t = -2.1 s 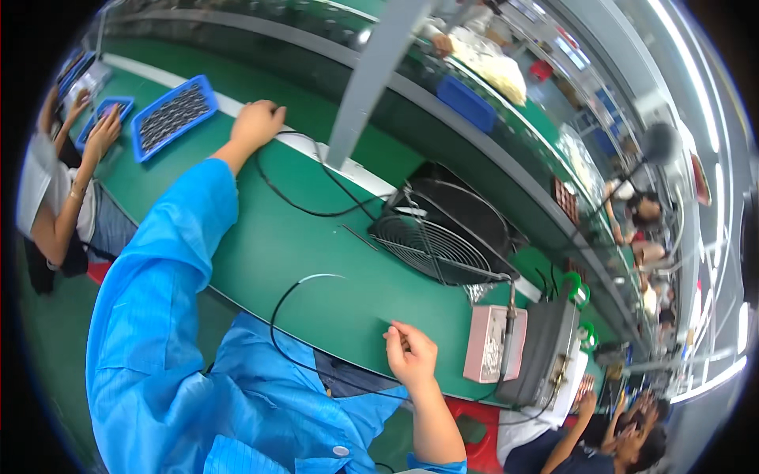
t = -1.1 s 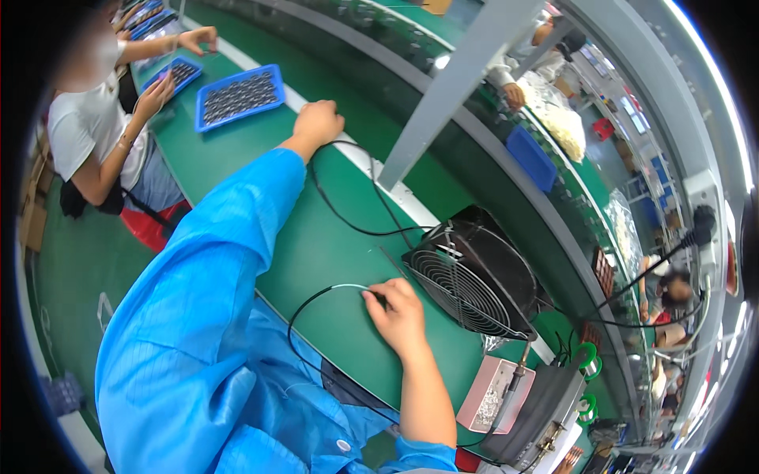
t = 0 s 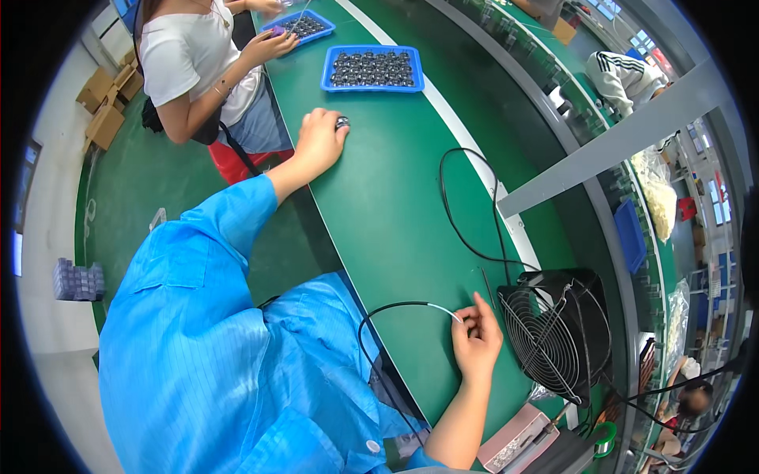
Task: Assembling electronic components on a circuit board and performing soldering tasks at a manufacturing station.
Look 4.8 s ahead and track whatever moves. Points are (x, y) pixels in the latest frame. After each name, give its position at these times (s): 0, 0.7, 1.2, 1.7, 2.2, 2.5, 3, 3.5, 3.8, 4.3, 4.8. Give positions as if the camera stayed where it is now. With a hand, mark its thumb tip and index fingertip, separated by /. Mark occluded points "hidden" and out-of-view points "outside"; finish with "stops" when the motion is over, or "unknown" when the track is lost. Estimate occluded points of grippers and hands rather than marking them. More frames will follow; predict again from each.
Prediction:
black solder feed tube with white tip: (382, 308) (369, 315) (416, 303) stops
small round black plug module: (342, 122) (459, 283) (455, 332) (452, 363) (452, 370) (458, 373) (456, 381) (455, 384) outside outside outside
left hand: (345, 128)/(334, 107) (451, 299)/(453, 268) (445, 337)/(458, 314) (444, 366)/(459, 346) (443, 374)/(459, 354) (448, 375)/(462, 358) (445, 380)/(457, 365) (442, 385)/(458, 370) (425, 318)/(442, 312) (417, 287)/(434, 277) (416, 290)/(432, 281)
right hand: (457, 319)/(474, 296) (453, 322)/(461, 304) (441, 344)/(474, 319) (447, 360)/(469, 345) (448, 366)/(470, 352) (455, 367)/(473, 355) (453, 375)/(472, 365) (452, 382)/(472, 372) outside outside outside

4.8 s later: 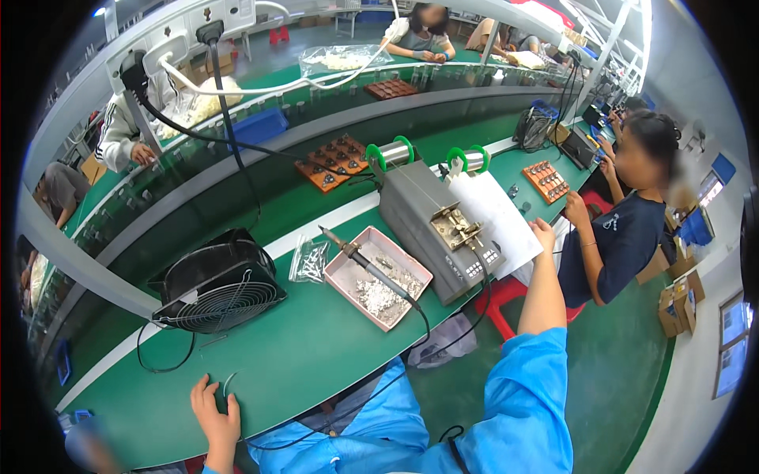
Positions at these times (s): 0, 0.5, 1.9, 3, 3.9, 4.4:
black solder feed tube with white tip: (224, 401) (224, 401) (236, 426) (243, 410) (250, 416) (271, 415)
left hand: (226, 400)/(216, 389) (226, 399)/(216, 388) (143, 250)/(148, 242) (160, 316)/(168, 318) (132, 331)/(130, 335) (130, 332)/(126, 336)
right hand: (532, 222)/(535, 220) (547, 270)/(548, 262) (236, 402)/(230, 397) (225, 371)/(231, 370) (231, 361)/(229, 355) (228, 365)/(224, 361)

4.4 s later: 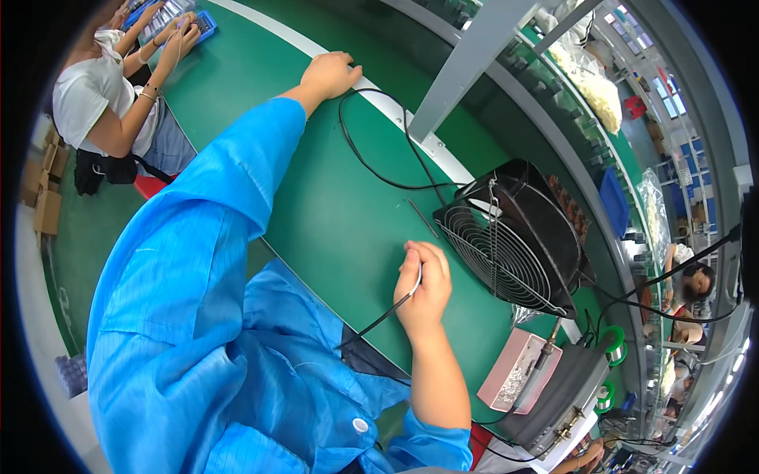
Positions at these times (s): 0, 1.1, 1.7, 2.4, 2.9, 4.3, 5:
black solder feed tube with white tip: (370, 327) (332, 281) (345, 288) (329, 279) (326, 265) stops
right hand: (407, 251)/(410, 244) (397, 253)/(399, 238) (396, 249)/(399, 242) (399, 253)/(399, 248) (391, 251)/(391, 246) (395, 250)/(397, 248) (397, 249)/(400, 250)

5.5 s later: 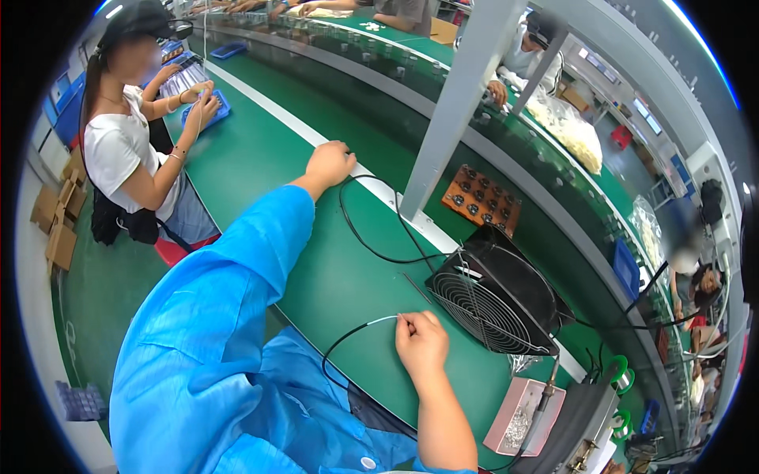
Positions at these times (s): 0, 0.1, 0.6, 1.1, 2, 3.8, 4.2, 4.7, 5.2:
orange fixture board with round modules: (483, 199) (483, 199) (483, 199) (483, 199) (483, 199) (483, 199) (483, 199) (403, 145) (397, 145)
left hand: (353, 155)/(346, 153) (353, 155)/(345, 153) (354, 154)/(346, 154) (354, 154)/(345, 154) (350, 153)/(342, 142) (344, 151)/(338, 146) (348, 149)/(341, 145) (393, 144)/(371, 142) (397, 143)/(383, 146)

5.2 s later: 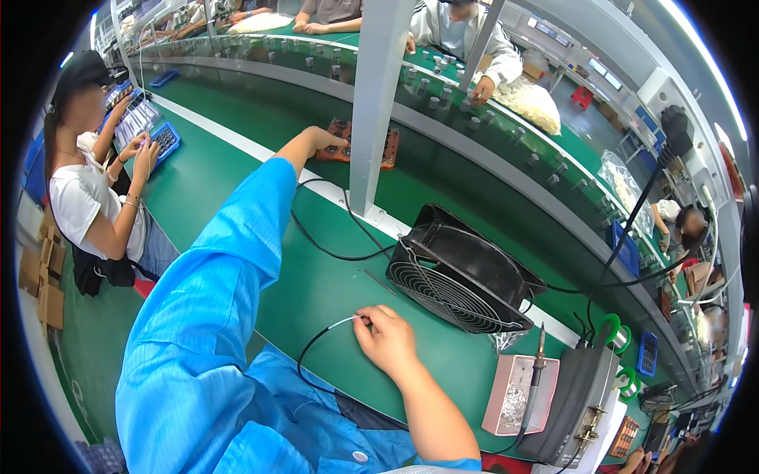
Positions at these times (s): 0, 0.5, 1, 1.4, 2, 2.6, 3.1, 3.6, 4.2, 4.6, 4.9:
orange fixture board with round modules: (349, 143) (350, 142) (348, 137) (304, 157) (240, 218) (259, 227) (273, 246) (274, 252) stops
small round black plug module: hidden hidden hidden (335, 168) (293, 250) (308, 274) (306, 286) (292, 287) (285, 285) stops
left hand: (346, 142)/(334, 147) (344, 147)/(337, 150) (342, 140)/(346, 138) (275, 173)/(281, 165) (215, 246)/(223, 217) (220, 255)/(232, 220) (235, 256)/(248, 234) (237, 255)/(230, 231) (286, 297)/(289, 277) (282, 303)/(289, 282) (283, 295)/(287, 274)

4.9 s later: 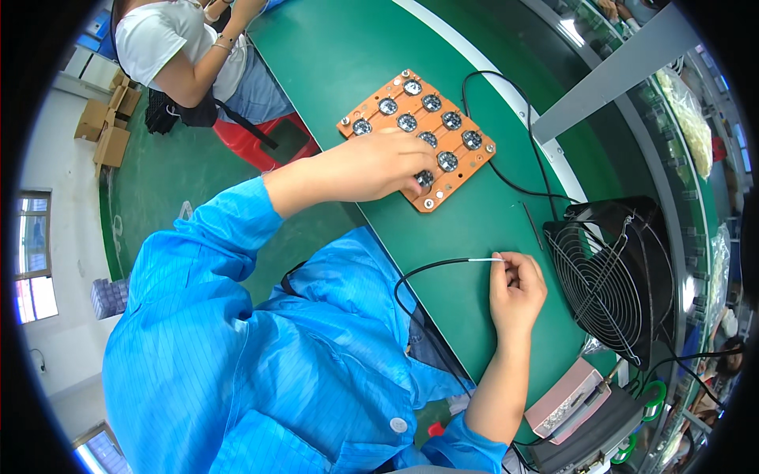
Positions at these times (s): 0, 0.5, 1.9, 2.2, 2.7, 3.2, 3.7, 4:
black solder feed tube with white tip: (419, 269) (416, 271) (424, 271) (426, 315) stops
small round black plug module: (422, 180) (450, 175) (470, 205) (430, 173) (515, 292) (526, 305) (525, 312) (525, 314)
soldering iron: (587, 401) (587, 401) (587, 401) (587, 401) (587, 401) (567, 435) (511, 409) (497, 402)
left hand: (416, 193)/(432, 171) (452, 204)/(486, 167) (447, 217)/(496, 181) (407, 164)/(440, 146) (502, 284)/(532, 257) (513, 308)/(538, 282) (509, 318)/(531, 292) (508, 322)/(530, 287)
right hand: (500, 257)/(502, 259) (499, 257)/(502, 259) (502, 261)/(504, 258) (540, 321)/(548, 309) (592, 414)/(592, 389) (562, 459)/(558, 440) (506, 456)/(521, 436) (481, 439)/(506, 435)

